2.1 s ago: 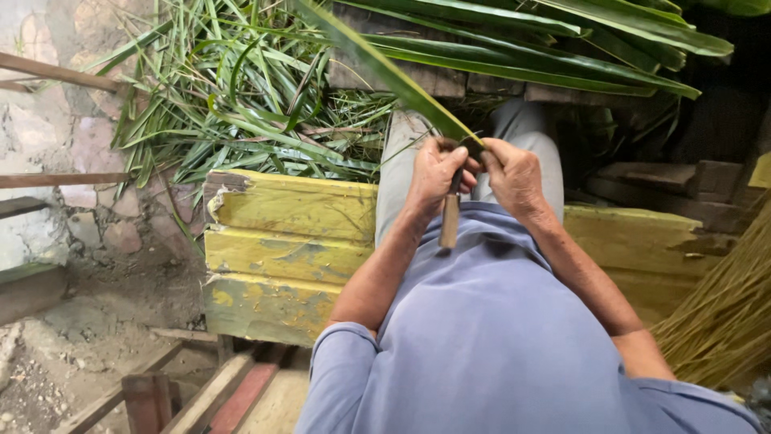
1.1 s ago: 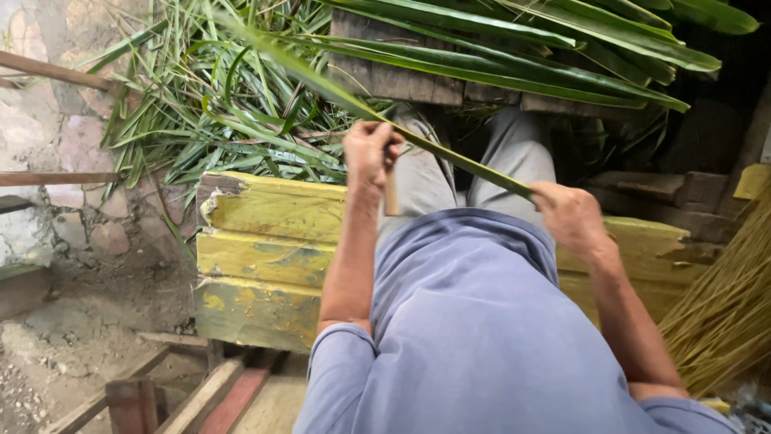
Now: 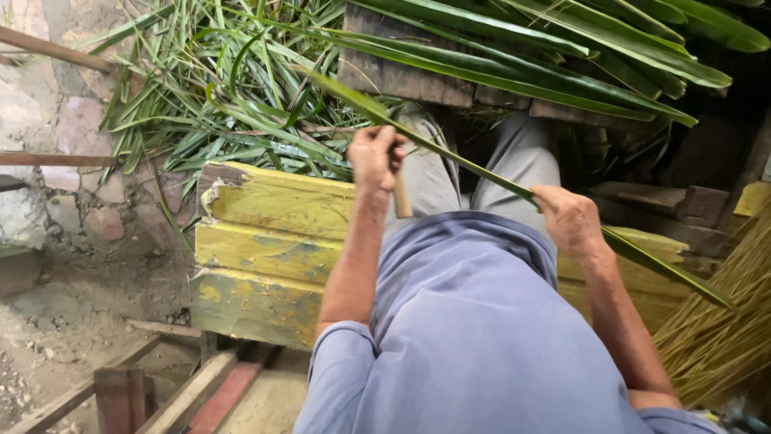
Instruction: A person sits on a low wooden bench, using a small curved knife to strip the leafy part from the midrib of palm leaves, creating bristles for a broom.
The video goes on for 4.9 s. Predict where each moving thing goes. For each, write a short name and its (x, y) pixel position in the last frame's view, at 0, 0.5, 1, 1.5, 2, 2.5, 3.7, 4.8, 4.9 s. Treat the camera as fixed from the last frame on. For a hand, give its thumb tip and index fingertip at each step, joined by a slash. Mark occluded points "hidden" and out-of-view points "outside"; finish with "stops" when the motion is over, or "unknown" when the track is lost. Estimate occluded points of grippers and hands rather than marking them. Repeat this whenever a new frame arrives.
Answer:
small curved knife with wooden handle: (396, 176) (280, 168) (393, 176) (373, 176) (385, 191) (454, 205) (385, 179) (414, 196) (437, 202)
palm leaf with thin yellow midrib: (512, 188) (679, 113) (601, 142) (547, 162) (545, 165) (527, 175) (542, 181) (509, 149) (505, 152)
left hand: (392, 129)/(384, 129) (250, 150)/(252, 149) (382, 129)/(385, 134) (360, 135)/(362, 143) (380, 155)/(378, 153) (470, 171)/(466, 164) (380, 134)/(373, 140) (414, 147)/(406, 132) (449, 154)/(448, 143)
right hand: (536, 197)/(528, 191) (688, 171)/(690, 152) unknown

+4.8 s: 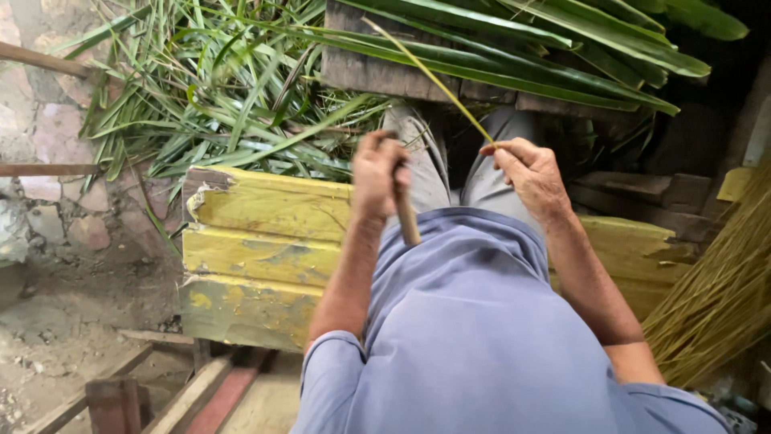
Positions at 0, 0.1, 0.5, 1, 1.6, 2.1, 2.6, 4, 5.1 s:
small curved knife with wooden handle: (401, 195) (425, 200) (448, 206) (445, 206) (424, 187) (354, 144) (445, 215) (355, 148) (407, 172)
palm leaf with thin yellow midrib: (494, 145) (491, 148) (484, 153) (484, 158) (488, 176) (519, 193) (495, 163) (524, 189) (516, 196)
left hand: (399, 146)/(391, 131) (435, 152)/(433, 141) (475, 164)/(481, 148) (474, 162)/(478, 150) (439, 135)/(440, 122) (348, 98)/(346, 80) (474, 173)/(481, 152) (340, 96)/(338, 88) (415, 117)/(414, 103)
right hand: (498, 151)/(489, 149) (495, 157)/(486, 152) (491, 160)/(489, 162) (487, 166)/(488, 163) (493, 183)/(490, 176) (514, 204)/(510, 204) (498, 169)/(496, 167) (524, 191)/(523, 192) (511, 196)/(511, 192)

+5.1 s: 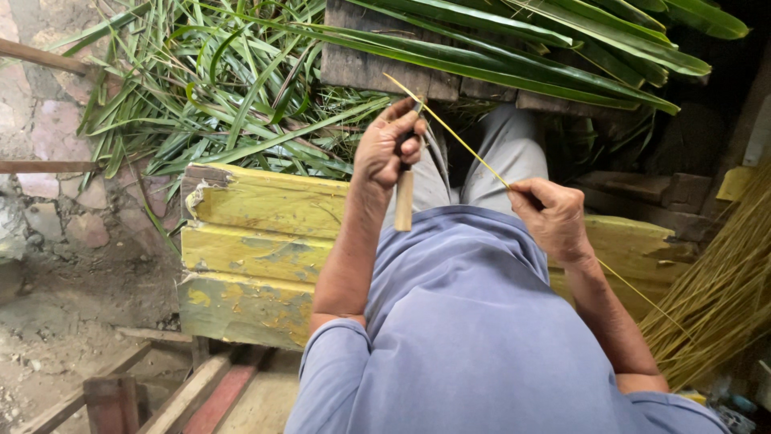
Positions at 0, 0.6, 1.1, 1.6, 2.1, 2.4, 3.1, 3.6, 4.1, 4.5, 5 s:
small curved knife with wooden handle: (406, 169) (423, 187) (411, 176) (449, 208) (380, 154) (358, 160) (439, 182) (405, 173) (443, 212) (442, 206) (440, 204)
palm leaf with thin yellow midrib: (516, 193) (511, 177) (519, 192) (519, 172) (558, 210) (548, 188) (523, 134) (470, 140) (422, 88) (424, 90) (434, 111)
left hand: (414, 113)/(414, 100) (438, 134)/(433, 111) (422, 122)/(416, 104) (470, 157)/(464, 138) (379, 105)/(370, 101) (337, 111)/(338, 100) (449, 130)/(452, 107) (408, 117)/(412, 111) (469, 167)/(475, 148) (468, 160)/(474, 144) (464, 157)/(469, 142)
right hand: (510, 193)/(511, 189) (514, 181)/(510, 176) (520, 198)/(518, 189) (516, 177)/(516, 172) (532, 201)/(529, 195) (647, 146)/(659, 149) (546, 114)/(527, 129) (522, 164)/(520, 146) (494, 170)/(490, 171) (496, 170)/(493, 168) (502, 177)/(497, 169)

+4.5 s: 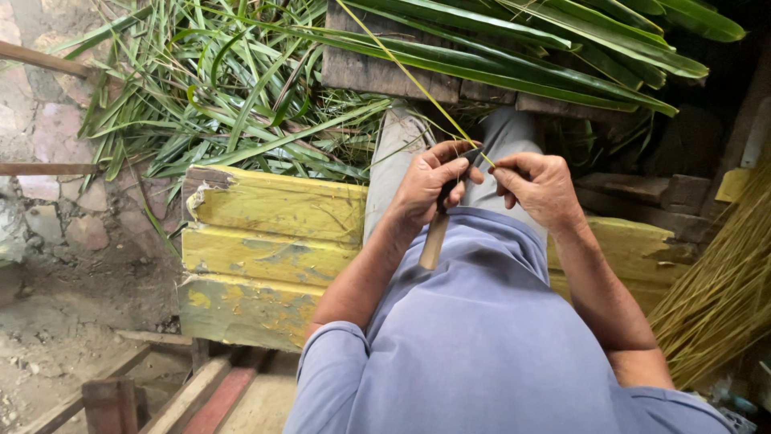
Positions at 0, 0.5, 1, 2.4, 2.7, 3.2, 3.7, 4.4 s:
small curved knife with wooden handle: (442, 207) (440, 206) (360, 162) (400, 191) (445, 212) (396, 179) (373, 173) (450, 211)
palm leaf with thin yellow midrib: (424, 93) (433, 113) (477, 169) (462, 134) (456, 137) (464, 152) (471, 144) (463, 139)
left hand: (468, 162)/(474, 146) (464, 159)/(468, 144) (361, 112)/(353, 94) (408, 132)/(403, 110) (470, 165)/(475, 144) (408, 125)/(402, 101) (375, 115)/(371, 119) (472, 164)/(474, 147)
right hand: (496, 172)/(492, 169) (501, 179)/(496, 171) (532, 202)/(526, 192) (513, 184)/(512, 176) (494, 177)/(495, 168) (513, 196)/(512, 185) (527, 190)/(523, 186) (502, 178)/(500, 173)

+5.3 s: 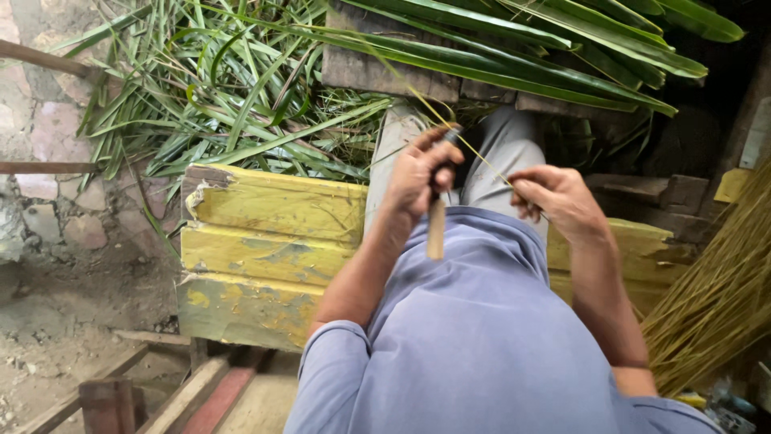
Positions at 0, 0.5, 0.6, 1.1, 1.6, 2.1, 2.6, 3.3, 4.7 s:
small curved knife with wooden handle: (437, 197) (424, 186) (422, 182) (353, 156) (289, 148) (438, 204) (423, 188) (435, 199) (453, 213)
palm leaf with thin yellow midrib: (476, 153) (477, 154) (477, 156) (504, 182) (534, 186) (502, 172) (506, 183) (501, 177) (486, 140)
left hand: (449, 144)/(447, 126) (435, 132)/(437, 113) (431, 130)/(433, 112) (347, 101)/(340, 81) (265, 114)/(261, 104) (457, 158)/(458, 143) (432, 142)/(432, 126) (452, 149)/(454, 134) (481, 168)/(482, 143)
right hand: (517, 188)/(511, 180) (516, 195)/(516, 186) (518, 197)/(518, 188) (551, 214)/(547, 211) (574, 216)/(570, 214) (533, 200)/(531, 195) (536, 209)/(535, 204) (526, 201)/(524, 197) (517, 171)/(516, 169)

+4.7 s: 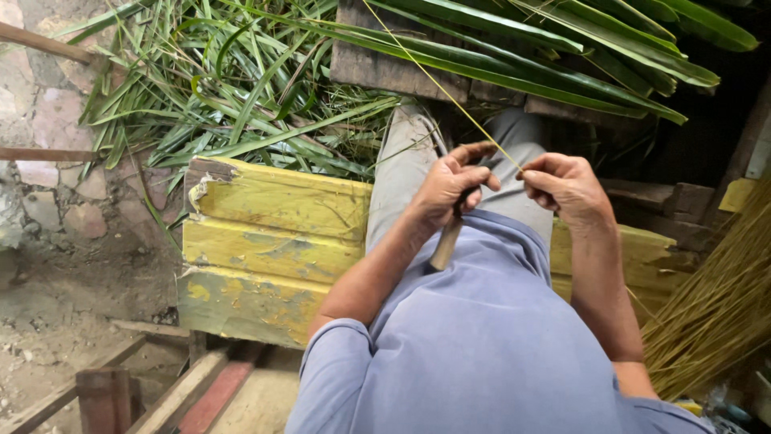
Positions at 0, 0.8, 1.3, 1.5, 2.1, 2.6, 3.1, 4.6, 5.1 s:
small curved knife with wooden handle: (458, 215) (393, 161) (445, 196) (410, 168) (256, 175) (193, 199) (333, 153) (380, 176) (379, 178)
palm leaf with thin yellow midrib: (494, 142) (531, 169) (505, 166) (518, 177) (634, 120) hidden hidden hidden hidden
left hand: (488, 171)/(490, 145) (399, 109)/(395, 90) (466, 146)/(469, 129) (416, 116)/(416, 99) (218, 137)/(219, 146) (149, 169)/(158, 176) (324, 111)/(321, 114) (361, 133)/(362, 136) (359, 135)/(361, 139)
right hand: (524, 175)/(523, 172) (557, 197)/(556, 192) (520, 185)/(521, 183) (547, 205)/(547, 202) (661, 162)/(656, 151) unknown

